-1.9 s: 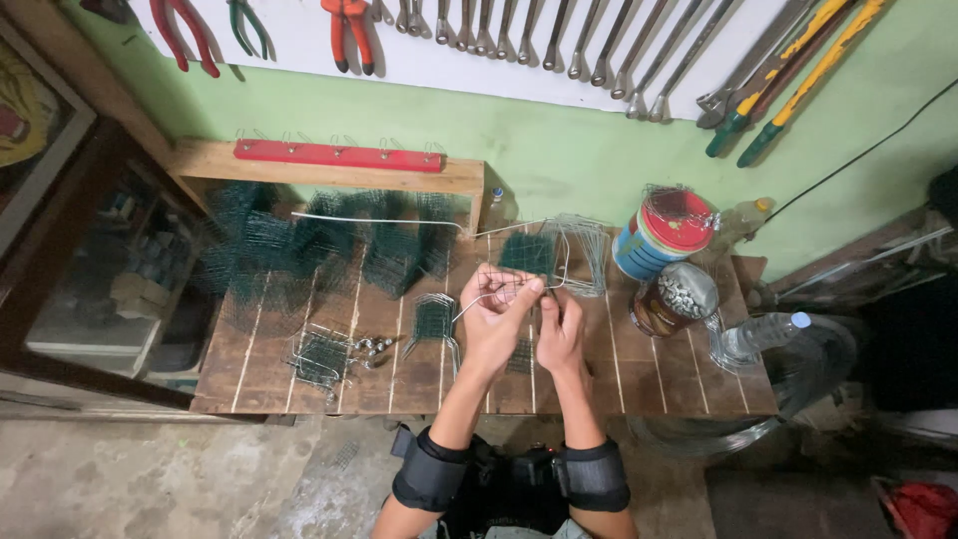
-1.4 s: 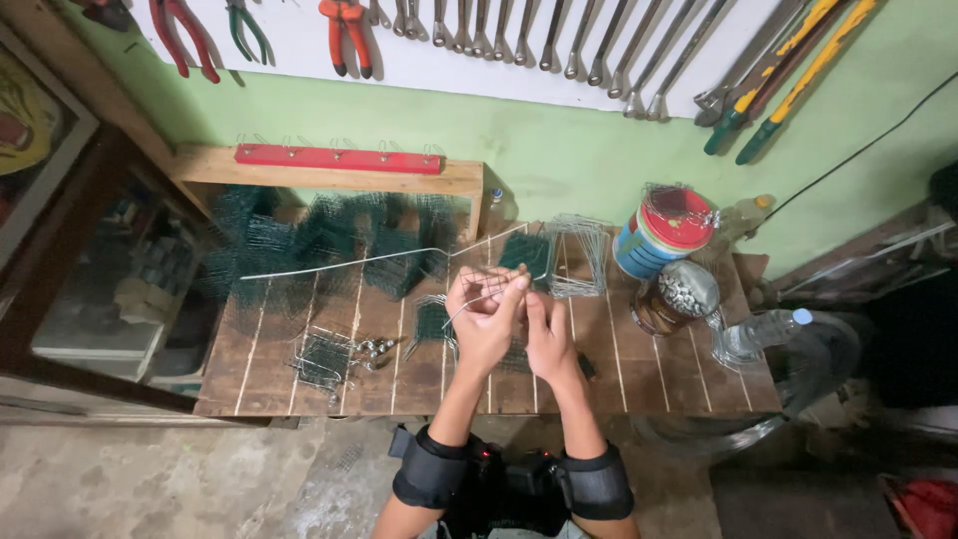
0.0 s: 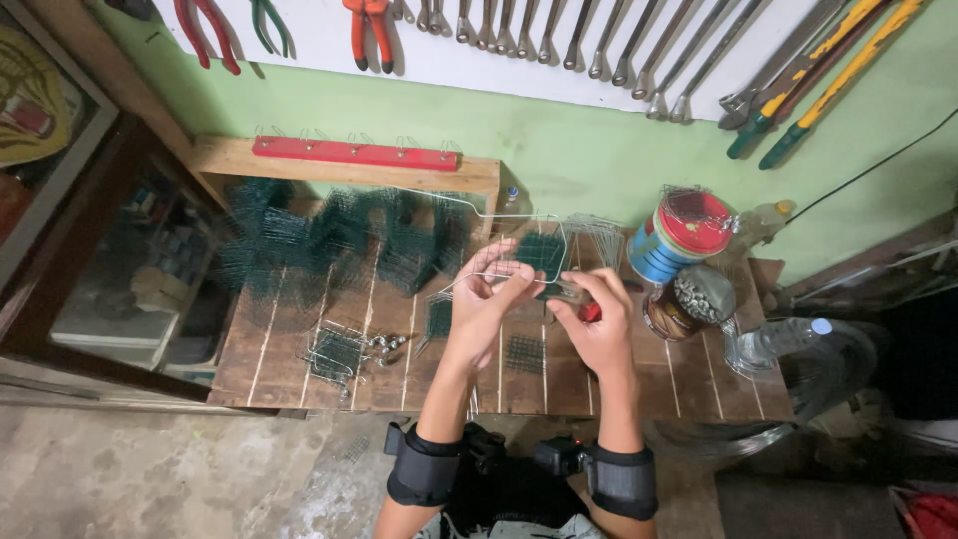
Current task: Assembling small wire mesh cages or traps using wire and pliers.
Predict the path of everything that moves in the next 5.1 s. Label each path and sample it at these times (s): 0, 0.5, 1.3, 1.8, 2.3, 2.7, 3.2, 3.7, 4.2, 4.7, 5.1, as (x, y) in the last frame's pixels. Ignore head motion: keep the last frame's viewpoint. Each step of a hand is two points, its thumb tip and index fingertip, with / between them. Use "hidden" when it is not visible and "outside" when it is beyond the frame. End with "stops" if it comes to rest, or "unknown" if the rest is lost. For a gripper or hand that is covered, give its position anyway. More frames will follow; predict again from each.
bent wire frame with mesh: (518, 249) (532, 256) (537, 272) (545, 275) (551, 274) (537, 266) (535, 283) (536, 275) (559, 246) (600, 232) (633, 234)
small red-handled pliers: (578, 305) (596, 303) (575, 314) (580, 316) (582, 316) (583, 313) (606, 287) (605, 253) (630, 270) (658, 282) (698, 282)
left hand: (525, 272)/(513, 242) (534, 281)/(533, 272) (538, 290)/(537, 284) (547, 293)/(546, 301) (552, 294)/(552, 297) (528, 279)/(515, 243) (527, 287)/(536, 265) (527, 274)/(526, 223) (551, 242)/(532, 202) (605, 251)/(570, 202) (644, 273)/(606, 214)
right hand: (550, 303)/(567, 276) (575, 297)/(585, 289) (550, 313)/(565, 291) (554, 314)/(571, 295) (557, 313)/(576, 302) (557, 317)/(577, 297) (585, 278)/(578, 269) (585, 247)/(577, 244) (613, 260)/(599, 267) (646, 264)/(631, 267) (685, 260)/(669, 263)

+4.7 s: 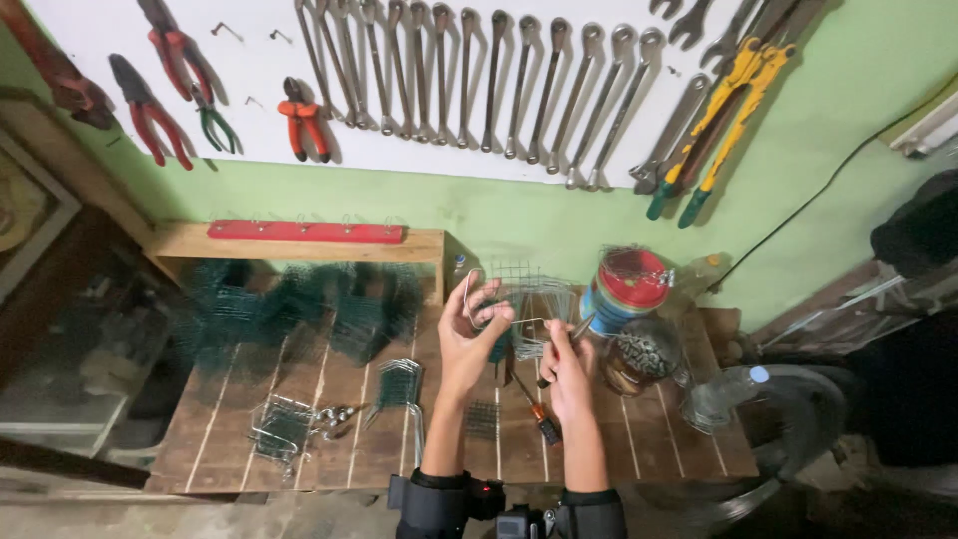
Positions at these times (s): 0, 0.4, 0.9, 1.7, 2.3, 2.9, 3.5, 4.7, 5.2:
bent wire frame with mesh: (509, 298) (539, 298) (546, 305) (538, 304) (532, 307) (527, 307) (531, 304) (544, 304) (544, 303)
small red-handled pliers: (570, 341) (607, 339) (610, 346) (598, 347) (595, 347) (591, 350) (594, 353) (608, 353) (609, 353)
left hand: (508, 315)/(477, 273) (546, 333)/(510, 282) (555, 336)/(545, 305) (542, 320)/(537, 307) (556, 328)/(541, 308) (550, 327)/(543, 315) (554, 325)/(540, 306) (578, 332)/(556, 300) (577, 331)/(556, 304)
right hand: (557, 325)/(546, 329) (592, 319)/(581, 322) (596, 332)/(583, 337) (584, 332)/(573, 341) (579, 336)/(575, 345) (578, 337)/(569, 346) (580, 337)/(568, 349) (585, 341)/(584, 329) (592, 341)/(585, 332)

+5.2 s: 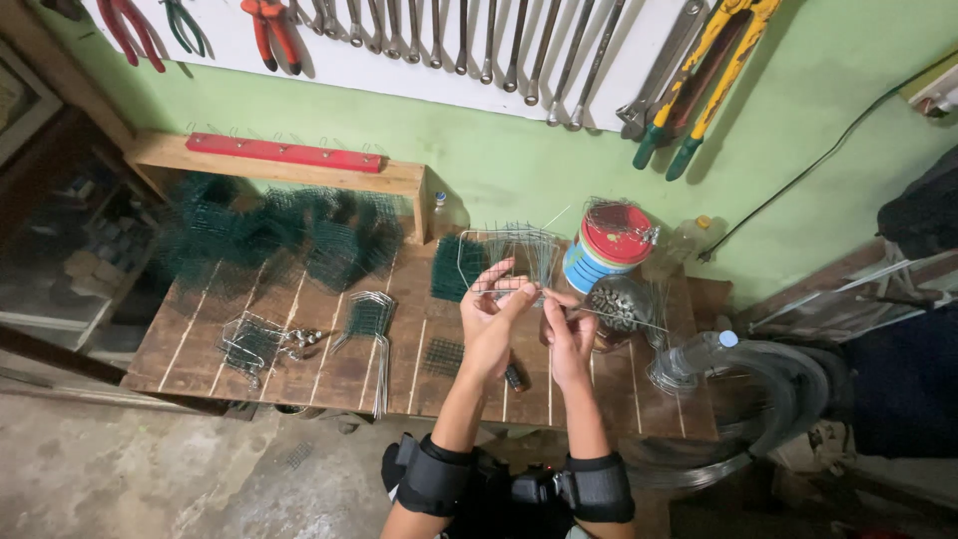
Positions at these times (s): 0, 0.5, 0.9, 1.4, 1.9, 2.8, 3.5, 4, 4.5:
bent wire frame with mesh: (501, 259) (503, 260) (498, 259) (503, 262) (499, 262) (511, 271) (523, 293) (496, 265) (518, 279)
left hand: (528, 290)/(514, 260) (532, 291)/(515, 260) (527, 289)/(509, 265) (527, 290)/(510, 266) (524, 292)/(505, 266) (540, 298)/(525, 272) (547, 305)/(536, 275) (525, 291)/(500, 255) (538, 304)/(520, 263)
right hand: (549, 303)/(544, 293) (546, 306)/(544, 291) (548, 303)/(542, 292) (542, 303)/(540, 293) (538, 301)/(538, 293) (555, 298)/(551, 295) (561, 297)/(551, 305) (558, 312)/(559, 308) (560, 318)/(570, 284)

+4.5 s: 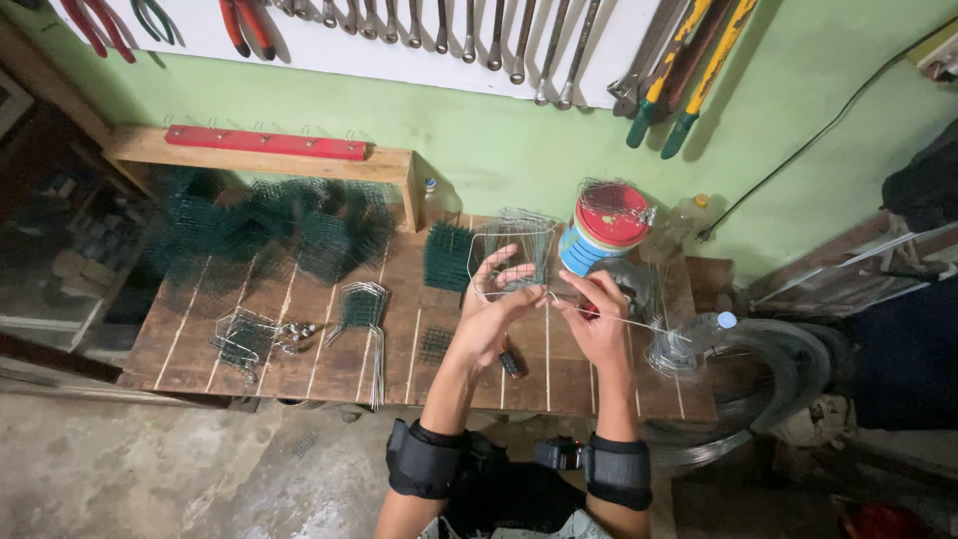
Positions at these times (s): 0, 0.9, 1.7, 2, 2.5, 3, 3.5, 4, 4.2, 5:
bent wire frame with mesh: (510, 265) (510, 265) (489, 255) (488, 257) (497, 264) (494, 257) (503, 260) (501, 256) (492, 255) (476, 255)
small red-handled pliers: (578, 302) (567, 300) (553, 296) (546, 302) (552, 319) (572, 302) (570, 305) (562, 303) (557, 299) (545, 292)
left hand: (531, 290)/(513, 248) (536, 291)/(525, 247) (529, 279)/(504, 239) (529, 282)/(505, 240) (530, 284)/(516, 246) (520, 279)/(502, 237) (521, 287)/(509, 242) (523, 289)/(510, 237) (522, 287)/(502, 231) (520, 286)/(488, 238)
right hand: (555, 303)/(563, 269) (549, 297)/(552, 287) (543, 291)/(534, 305) (545, 292)/(538, 314) (550, 294)/(544, 329) (547, 299)/(553, 269) (544, 311)/(547, 276) (545, 306)/(550, 281) (540, 302)/(549, 289) (535, 289)/(538, 298)

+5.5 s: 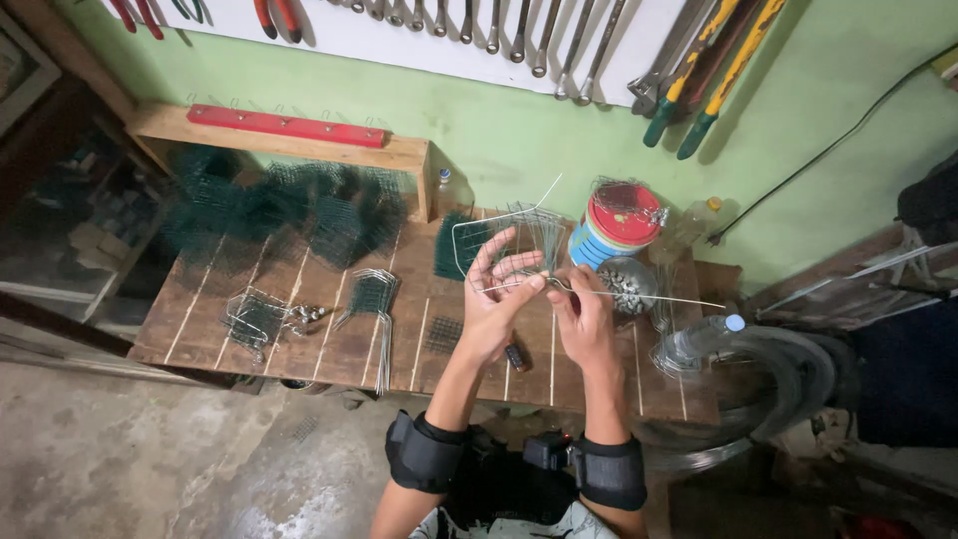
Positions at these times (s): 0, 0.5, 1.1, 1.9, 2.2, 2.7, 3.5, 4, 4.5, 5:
bent wire frame with mesh: (497, 250) (510, 250) (515, 252) (504, 252) (490, 247) (508, 250) (538, 247) (536, 248) (528, 248) (527, 252)
small red-handled pliers: (567, 293) (575, 297) (576, 297) (567, 295) (567, 299) (585, 300) (588, 310) stops
left hand: (538, 281)/(514, 231) (539, 278)/(525, 233) (542, 281)/(532, 239) (542, 284)/(520, 233) (529, 277)/(509, 232) (542, 284)/(525, 240) (539, 286)/(482, 220) (545, 290)/(539, 251) (539, 287)/(528, 254) (537, 281)/(531, 258)
right hand: (548, 287)/(552, 274) (549, 291)/(571, 282) (554, 293)/(577, 290) (554, 292)/(560, 307) (543, 299)/(558, 297) (565, 281)/(559, 277) (586, 276)/(579, 277) (578, 278)/(572, 280) (569, 281)/(564, 280) (565, 283)/(559, 283)

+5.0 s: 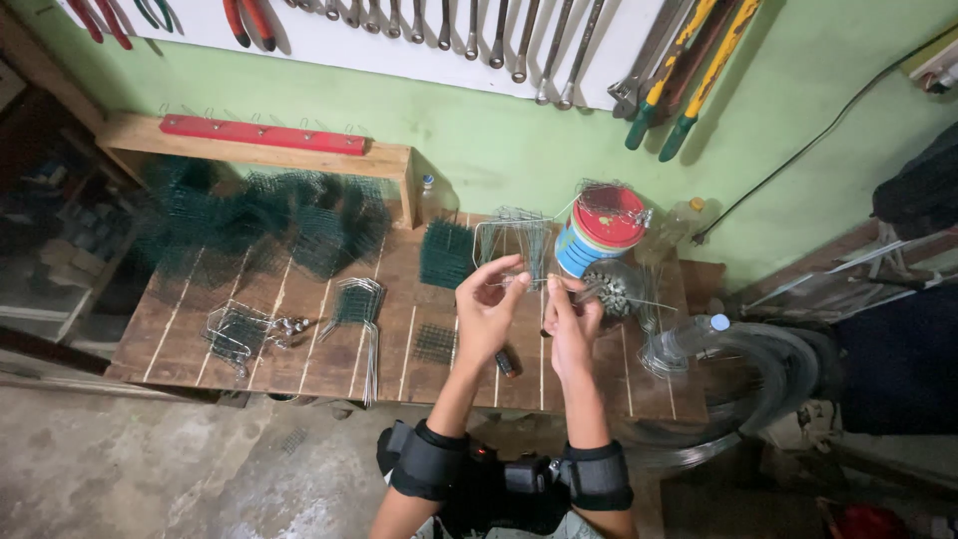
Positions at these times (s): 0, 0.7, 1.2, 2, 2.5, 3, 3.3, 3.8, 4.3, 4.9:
bent wire frame with mesh: (515, 252) (502, 246) (502, 246) (518, 260) (507, 251) (517, 258) (507, 248) (500, 248) (493, 250) (508, 258)
small red-handled pliers: (572, 308) (529, 309) (530, 315) (528, 325) (541, 293) (550, 298) (541, 294) (539, 295) stops
right hand: (554, 282)/(547, 282) (536, 288)/(521, 306) (537, 289)/(520, 313) (532, 285)/(520, 317) (530, 291)/(532, 286) (536, 294)/(541, 284) (530, 289)/(535, 294) (533, 290)/(538, 302) (532, 292)/(528, 301) (535, 292)/(530, 322)

